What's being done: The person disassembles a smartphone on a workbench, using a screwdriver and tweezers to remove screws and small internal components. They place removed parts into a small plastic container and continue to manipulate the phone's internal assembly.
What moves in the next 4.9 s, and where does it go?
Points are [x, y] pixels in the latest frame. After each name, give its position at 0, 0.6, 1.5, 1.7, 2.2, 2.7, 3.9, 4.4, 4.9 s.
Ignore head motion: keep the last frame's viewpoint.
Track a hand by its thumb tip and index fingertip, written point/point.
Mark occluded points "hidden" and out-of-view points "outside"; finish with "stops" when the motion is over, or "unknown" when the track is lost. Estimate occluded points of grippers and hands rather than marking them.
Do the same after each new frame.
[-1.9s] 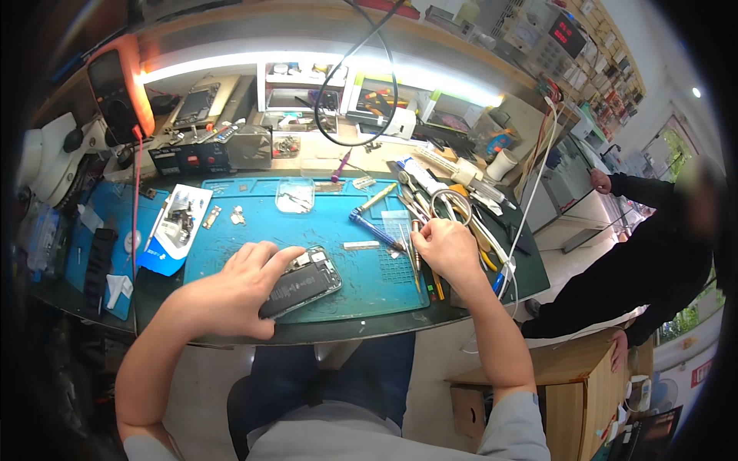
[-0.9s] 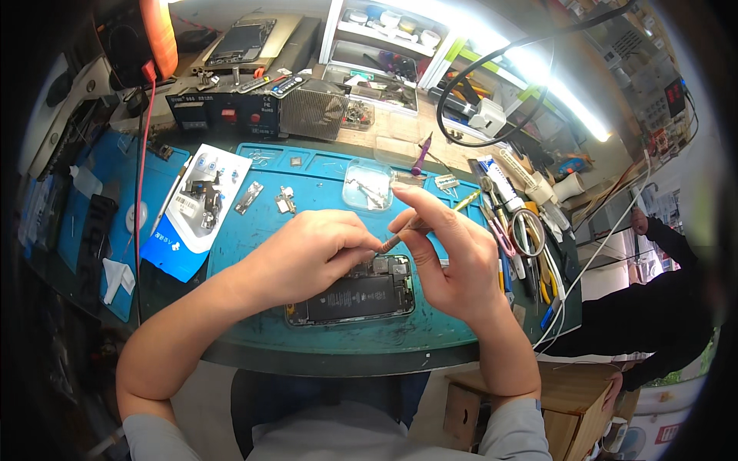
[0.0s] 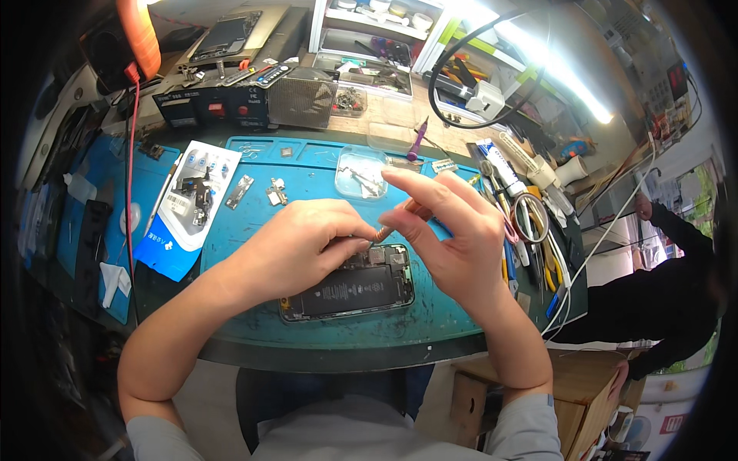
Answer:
copper-colored screwdriver: [399, 224] [394, 218] [394, 218] [396, 219] [409, 220] [460, 195] [493, 187] [471, 170] [471, 262]
left hand: [363, 250]/[369, 239] [355, 247]/[366, 236] [353, 247]/[360, 233] [353, 247]/[362, 232] [353, 249]/[355, 237] [297, 181]/[294, 172] [233, 179]/[249, 151] [340, 261]/[357, 254] [341, 266]/[355, 256]
right hand: [390, 220]/[382, 170] [397, 219]/[379, 165] [384, 237]/[376, 172] [388, 230]/[378, 168] [396, 225]/[413, 157] [447, 192]/[483, 141] [468, 174]/[496, 128] [444, 188]/[466, 138] [484, 267]/[490, 243]

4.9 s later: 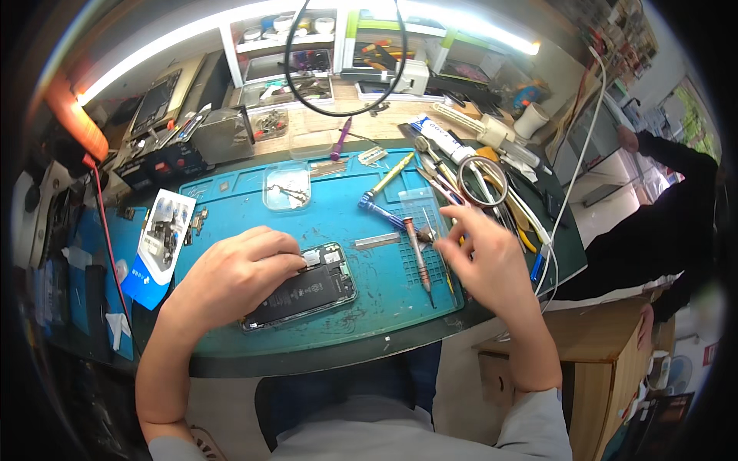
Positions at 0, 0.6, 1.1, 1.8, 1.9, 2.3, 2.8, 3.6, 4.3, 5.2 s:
opened smartphone: [300, 289] [295, 288] [292, 284] [298, 286] [297, 286] [296, 285] [298, 283] [316, 282] [323, 286] [328, 286]
metal tweezers: [430, 228] [352, 283] [335, 280] [335, 277] [332, 275] [330, 274] [337, 271] [407, 169] [418, 199] [418, 199]
left hand: [289, 274]/[299, 262] [292, 271]/[308, 244] [290, 272]/[305, 233] [289, 278]/[313, 243] [290, 274]/[313, 236] [288, 271]/[311, 226] [291, 275]/[312, 228] [322, 314]/[306, 258] [328, 271]/[314, 261] [331, 280]/[310, 274]
right hand: [442, 245]/[443, 218] [362, 307]/[348, 281] [356, 302]/[339, 280] [359, 297]/[341, 275] [358, 295]/[341, 273] [360, 295]/[341, 273] [360, 295]/[348, 271] [456, 197]/[439, 175] [389, 167]/[391, 168] [335, 243]/[333, 229]

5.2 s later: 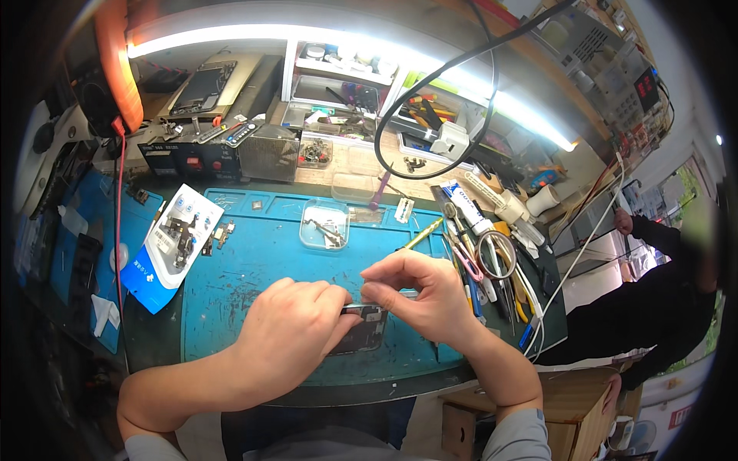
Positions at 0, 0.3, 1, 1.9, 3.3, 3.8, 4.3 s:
opened smartphone: [352, 331] [352, 331] [354, 332] [347, 327] [346, 323] [334, 324] [338, 329]
metal tweezers: [453, 259] [453, 259] [453, 259] [453, 259] [453, 259] [462, 295] [407, 326]
left hand: [352, 324]/[333, 315] [352, 324]/[333, 315] [352, 326]/[333, 316] [354, 313]/[341, 277] [342, 347]/[334, 297] [332, 351]/[330, 292] [335, 353]/[335, 298]
right hand: [363, 292]/[363, 278] [364, 292]/[362, 278] [365, 292]/[362, 280] [404, 217]/[407, 209] [446, 251]/[451, 244] [463, 272]/[458, 256] [387, 317]/[381, 301]

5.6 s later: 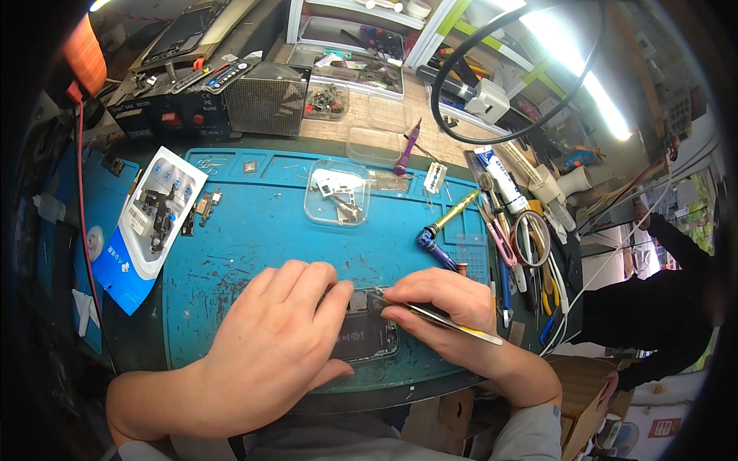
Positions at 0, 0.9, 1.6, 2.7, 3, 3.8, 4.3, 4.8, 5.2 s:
opened smartphone: [352, 328] [347, 333] [336, 331] [320, 329] [320, 329] [338, 327] [315, 330] [322, 329] [317, 310]
copper-colored screwdriver: [462, 270] [462, 270] [462, 270] [462, 270] [462, 270] [462, 270] [470, 278] [452, 290] [443, 288]
metal tweezers: [438, 318] [423, 343] [406, 348] [313, 256] [308, 229] [494, 284] hidden hidden hidden
small square metal phone component: [376, 300] [376, 300] [357, 297] [254, 202] [252, 192] stops
left hand: [333, 374]/[345, 294] [334, 319]/[357, 288] [314, 301]/[347, 266] [190, 108]/[199, 62] [193, 109]/[195, 60] [320, 360]/[344, 281] [304, 355]/[319, 260] [292, 376]/[320, 290] [288, 358]/[309, 269]
right hand: [383, 319]/[389, 295] [380, 338]/[385, 317] [382, 334]/[379, 323] [276, 234]/[278, 217] [280, 214]/[283, 200] [500, 287]/[495, 263] [464, 294]/[469, 251] [435, 299]/[458, 225] [442, 297]/[453, 261]

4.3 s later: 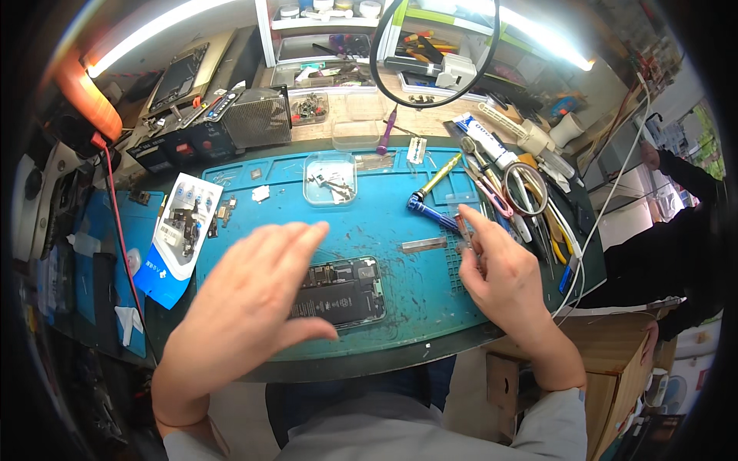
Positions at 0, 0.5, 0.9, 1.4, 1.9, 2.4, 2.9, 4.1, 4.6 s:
opened smartphone: [326, 296] [334, 297] [329, 281] [320, 283] [326, 282] [329, 280] [329, 288] stops
copper-colored screwdriver: [466, 234] [440, 240] [445, 249] [456, 265] stops
blue screwdriver: [436, 216] [436, 216] [436, 216] [432, 214] [438, 217] [434, 214] [390, 230] [394, 202] [389, 206]
left hand: [321, 323]/[320, 234] [315, 348]/[328, 263] [311, 332]/[317, 247] [307, 329]/[309, 241] [305, 331]/[311, 248] [311, 328]/[321, 249] [344, 280]/[363, 258] [344, 248]/[343, 239] [344, 243]/[349, 234]
right hand: [468, 252]/[460, 209] [429, 254]/[430, 181] [445, 257]/[448, 221] [450, 228]/[456, 214] [467, 230]/[471, 215] [450, 231]/[440, 194] [380, 244]/[377, 185] [382, 213]/[383, 154] [372, 221]/[375, 160]

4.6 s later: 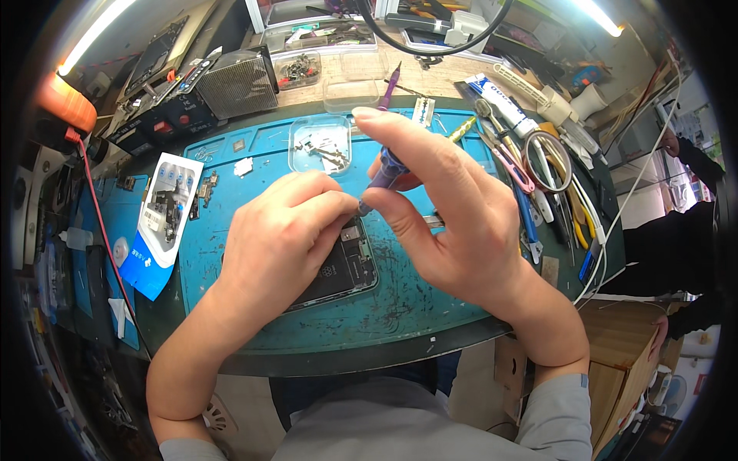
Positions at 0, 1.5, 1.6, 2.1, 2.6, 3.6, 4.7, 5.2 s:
blue screwdriver: [384, 176] [360, 181] [356, 192] [368, 182] [369, 173] [390, 168] [389, 181] [382, 190]
right hand: [367, 194]/[366, 118] [369, 198]/[321, 139] [370, 196]/[325, 143] [355, 211]/[331, 133] [350, 209]/[331, 121] [358, 201]/[365, 87] [364, 211]/[358, 108] [361, 219]/[339, 131]

